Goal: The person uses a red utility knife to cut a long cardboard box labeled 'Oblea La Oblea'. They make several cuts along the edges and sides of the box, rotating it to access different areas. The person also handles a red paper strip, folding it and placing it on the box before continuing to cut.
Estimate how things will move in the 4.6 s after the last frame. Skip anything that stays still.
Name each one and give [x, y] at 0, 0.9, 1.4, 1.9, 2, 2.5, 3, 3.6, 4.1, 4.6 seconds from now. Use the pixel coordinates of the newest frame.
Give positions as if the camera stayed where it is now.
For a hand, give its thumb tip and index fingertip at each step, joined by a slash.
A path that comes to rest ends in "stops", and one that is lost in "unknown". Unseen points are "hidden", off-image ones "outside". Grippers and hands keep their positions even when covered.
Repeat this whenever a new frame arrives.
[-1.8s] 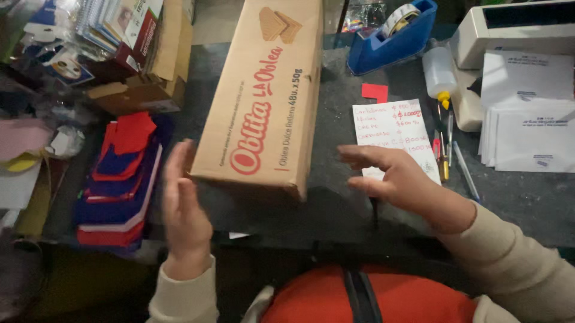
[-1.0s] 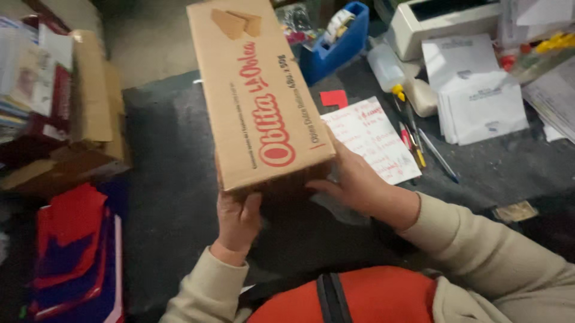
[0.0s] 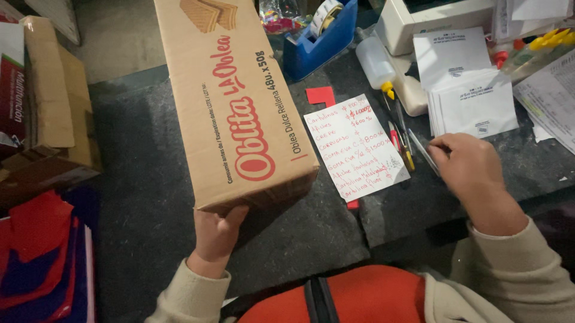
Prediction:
long Oblita cardboard box: [238, 100] [238, 101] [239, 104] [235, 107] [233, 108] [229, 112] [228, 117] [217, 147] [205, 158] [226, 117]
red utility knife: [395, 139] [393, 144] [458, 130] [434, 108] [436, 117] [378, 147] [373, 181] [365, 214] [363, 194] [345, 135]
left hand: [247, 202]/[241, 185] [250, 202]/[237, 174] [253, 202]/[233, 171] [245, 209]/[219, 165] [241, 210]/[214, 164] [241, 214]/[204, 158] [212, 225]/[183, 165] [202, 272]/[183, 208] [216, 262]/[156, 224] [191, 188]/[146, 147]
right hand: [430, 146]/[431, 141] [390, 170]/[404, 167] [464, 146]/[458, 146] [432, 142]/[432, 124] [420, 151]/[420, 133] [349, 155]/[341, 154] [333, 186]/[316, 173] [328, 213]/[309, 198] [343, 207]/[338, 189] [320, 148]/[309, 130]

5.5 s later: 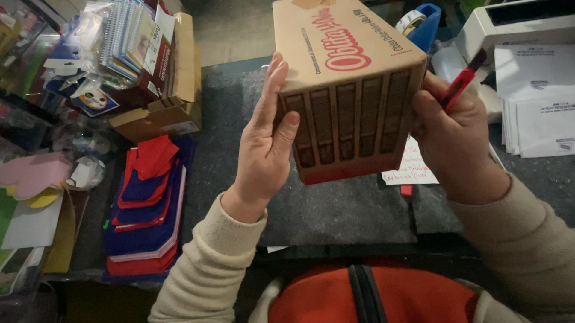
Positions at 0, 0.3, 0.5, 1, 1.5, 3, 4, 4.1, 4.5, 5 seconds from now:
long Oblita cardboard box: [346, 67] [333, 72] [331, 80] [329, 86] stops
red utility knife: [460, 83] [432, 102] [422, 121] [421, 143] [376, 168] [486, 135] [421, 173] [418, 176] [447, 160] [433, 166]
white note with red handwriting: [411, 163] [411, 163] [411, 163] [411, 163] [411, 163] [411, 163] [411, 163] [417, 135] [421, 123] [423, 125]
left hand: [296, 117]/[282, 75] [295, 132]/[284, 97] [300, 146]/[295, 115] [306, 169]/[283, 134] [313, 172]/[293, 135] [314, 173]/[298, 136] stops
right hand: [420, 91]/[401, 72] [401, 109]/[385, 90] [394, 129]/[381, 116] [420, 161]/[413, 144] [373, 185]/[372, 181] [471, 144]/[479, 143] [412, 191]/[419, 151] [411, 188]/[414, 153] [432, 161]/[441, 149] [436, 161]/[442, 162]

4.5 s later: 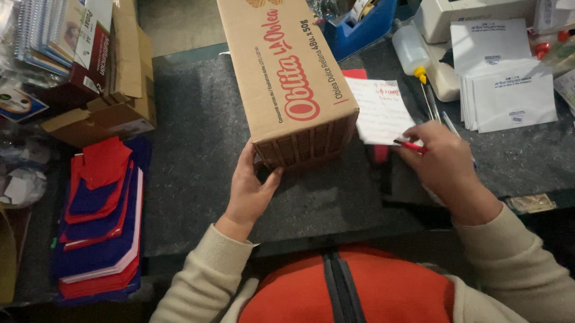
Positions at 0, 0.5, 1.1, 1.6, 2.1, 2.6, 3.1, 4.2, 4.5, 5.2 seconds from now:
red utility knife: [411, 146] [398, 153] [489, 152] [358, 182] [347, 202] [399, 132] [382, 58] [370, 59] [373, 60] [432, 96]
white note with red handwriting: [381, 111] [382, 115] [437, 120] [441, 86] stops
red paper strip: [356, 74] [356, 74] [356, 74] [366, 125] [338, 191] [338, 150] [322, 107] [322, 109] [322, 109] [344, 124]
left hand: [283, 170]/[263, 133] [282, 171]/[260, 133] [283, 172]/[261, 136] [280, 182]/[240, 135] [334, 216]/[332, 193] [283, 163]/[281, 163] [257, 111]/[253, 122] [251, 115]/[246, 125] [253, 116]/[247, 127] [330, 155]/[312, 115]
right hand: [398, 148]/[406, 135] [402, 147]/[407, 148] [489, 154]/[487, 141] [376, 171]/[345, 166] [340, 205]/[337, 194] [372, 149]/[369, 143] [358, 94]/[367, 100] [360, 88]/[372, 96] [358, 90]/[365, 95] [384, 127]/[392, 133]

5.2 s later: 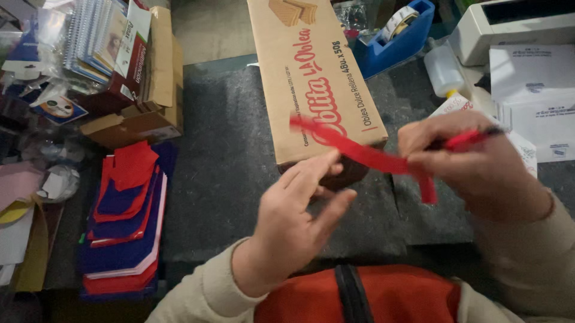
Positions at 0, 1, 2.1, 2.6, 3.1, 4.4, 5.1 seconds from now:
red utility knife: [467, 139] [441, 199] [430, 213] [429, 197] [440, 190] [395, 85] [402, 88]
red paper strip: [368, 156] [372, 204] [373, 203] [367, 203] [371, 201] [367, 136] [368, 135]
left hand: [353, 193]/[338, 151] [375, 214]/[381, 201] [369, 208]/[374, 203] [369, 206]/[366, 197] [352, 202]/[352, 196] [340, 165]/[335, 144] [335, 164]/[336, 141]
right hand: [412, 165]/[420, 172] [405, 207]/[404, 200] [390, 212]/[391, 205] [389, 210]/[388, 205] [399, 209]/[403, 211] [382, 123]/[387, 129] [384, 123]/[388, 129]

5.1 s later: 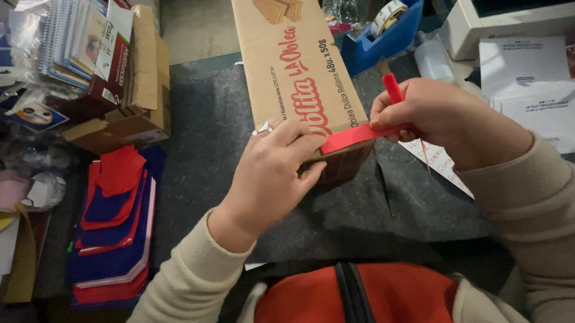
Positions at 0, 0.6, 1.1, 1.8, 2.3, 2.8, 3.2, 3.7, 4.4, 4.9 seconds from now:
red utility knife: [392, 87] [397, 90] [446, 94] [364, 176] [335, 176] [335, 175] [336, 173] [337, 169] stops
red paper strip: [358, 135] [358, 136] [431, 120] [396, 148] stops
left hand: [323, 167]/[323, 144] [320, 172]/[324, 145] [315, 169]/[312, 158] [312, 167]/[310, 161] [311, 169]/[310, 161] [311, 169]/[306, 164] stops
right hand: [374, 122]/[379, 129] [375, 125]/[381, 128] [430, 115]/[439, 112] [359, 194]/[368, 179] [331, 192]/[343, 177] [329, 190]/[342, 176] [328, 189]/[341, 175] [332, 192]/[342, 182] stops

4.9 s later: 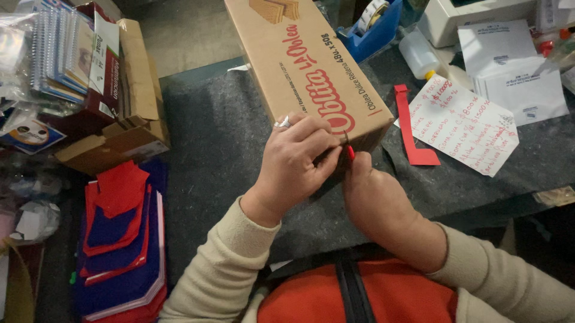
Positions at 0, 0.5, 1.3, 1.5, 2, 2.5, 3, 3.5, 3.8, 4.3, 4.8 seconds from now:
right hand: [347, 179]/[360, 169] [350, 177]/[362, 172] [351, 188]/[364, 154] [352, 187]/[359, 166] [351, 183]/[364, 169] [352, 183]/[363, 169] [358, 188]/[370, 181] [359, 182]/[370, 174] [359, 186]/[367, 175] [352, 180]/[361, 174] [353, 185]/[364, 181]

